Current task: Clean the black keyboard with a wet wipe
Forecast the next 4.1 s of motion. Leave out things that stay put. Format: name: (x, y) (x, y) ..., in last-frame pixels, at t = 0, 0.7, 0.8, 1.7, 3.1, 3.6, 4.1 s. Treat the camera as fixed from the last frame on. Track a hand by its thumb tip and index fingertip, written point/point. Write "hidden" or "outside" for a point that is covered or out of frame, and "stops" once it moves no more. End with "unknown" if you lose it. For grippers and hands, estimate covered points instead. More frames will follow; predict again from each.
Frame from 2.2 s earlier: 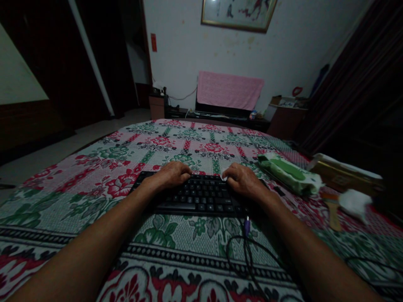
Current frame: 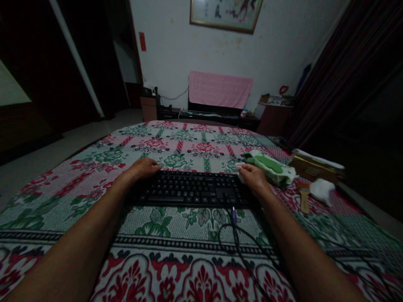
white wet wipe: (240, 168) (219, 169) (217, 169) (216, 174) (217, 177) (215, 176) (219, 175)
left hand: (161, 167)/(159, 169) (197, 181)/(192, 171) (196, 183)/(191, 174) (196, 183)/(192, 175) (187, 174)/(191, 173) stops
right hand: (237, 167)/(236, 167) (221, 172)/(219, 161) (219, 172)/(217, 159) (220, 173)/(215, 174) (222, 176)/(217, 176) (220, 175)/(215, 176) (224, 174)/(219, 174)

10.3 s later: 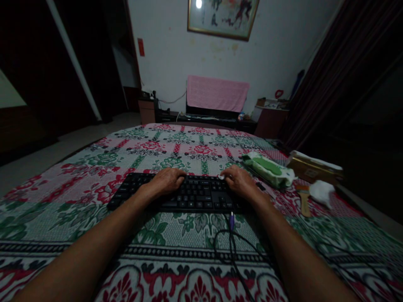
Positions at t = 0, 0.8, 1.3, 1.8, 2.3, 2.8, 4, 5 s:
white wet wipe: (222, 177) (225, 177) (225, 177) (230, 175) (236, 176) (233, 179) (225, 182) (221, 182)
left hand: (183, 178)/(187, 176) (183, 178)/(187, 176) (184, 174)/(185, 176) (191, 172)/(185, 174) (184, 174)/(178, 180) (185, 175)/(178, 180) (197, 177)/(196, 182) (196, 178)/(199, 180)
right hand: (228, 177)/(221, 176) (229, 178)/(225, 177) (229, 178)/(225, 176) (230, 177)/(227, 176) (236, 176)/(234, 176) (238, 180)/(232, 178) (230, 182)/(225, 181) (226, 182)/(220, 181)

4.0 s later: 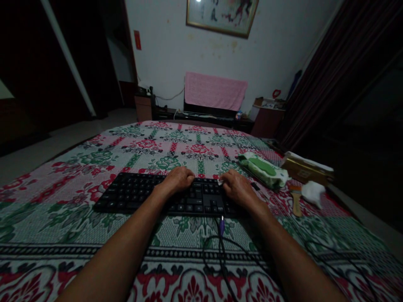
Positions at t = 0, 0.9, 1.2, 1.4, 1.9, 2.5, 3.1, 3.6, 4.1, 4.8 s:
white wet wipe: (221, 182) (217, 182) (219, 181) (221, 183) (221, 184) (217, 181) (227, 176) (214, 183) (236, 177) (216, 174)
left hand: (193, 177)/(192, 182) (192, 178)/(195, 179) (192, 178)/(194, 180) (192, 179)/(194, 180) (192, 178)/(194, 180) (193, 179)/(195, 180) (192, 178)/(195, 179) (193, 178)/(195, 179) (193, 179)/(195, 180) (212, 177)/(210, 184)
right hand: (225, 182)/(221, 181) (222, 182)/(216, 181) (224, 180)/(218, 179) (224, 181)/(220, 181) (226, 183)/(221, 182) (221, 182)/(215, 182) (232, 176)/(224, 174) (221, 183)/(215, 180) (238, 177)/(233, 175) (219, 175)/(221, 177)

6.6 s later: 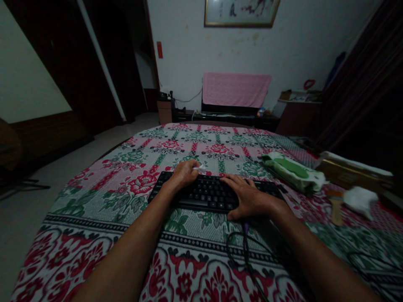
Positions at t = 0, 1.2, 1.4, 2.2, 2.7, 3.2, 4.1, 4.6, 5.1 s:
white wet wipe: (199, 169) (178, 174) (170, 175) (178, 175) (170, 175) (156, 167) (165, 171) (160, 171) (158, 170)
left hand: (194, 170)/(198, 167) (176, 174)/(177, 175) (170, 176)/(172, 175) (174, 177)/(177, 174) (169, 177)/(170, 177) (158, 168)/(158, 171) (164, 174)/(165, 175) (159, 174)/(161, 174) (156, 175)/(158, 174)
right hand: (230, 219)/(220, 178) (209, 184)/(207, 177) (209, 184)/(206, 177) (209, 185)/(206, 177) (210, 184)/(206, 177) (202, 197)/(202, 176) (204, 211)/(202, 178) unknown

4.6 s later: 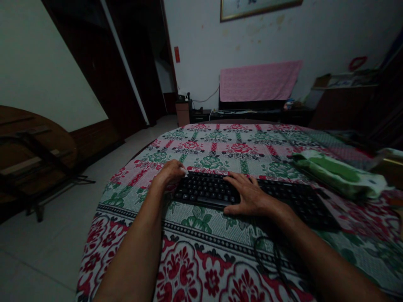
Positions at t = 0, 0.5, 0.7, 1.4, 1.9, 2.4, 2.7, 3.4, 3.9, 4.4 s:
white wet wipe: (184, 170) (181, 169) (181, 173) (184, 175) (186, 174) (185, 174) (186, 172) (189, 173) (191, 174) (193, 176)
left hand: (183, 174)/(185, 173) (180, 174)/(182, 174) (180, 176)/(181, 176) (181, 178)/(183, 177) (183, 176)/(185, 175) (183, 176)/(185, 175) (185, 175)/(186, 175) (187, 175)/(187, 174) (190, 176)/(190, 175) (192, 177)/(192, 177)

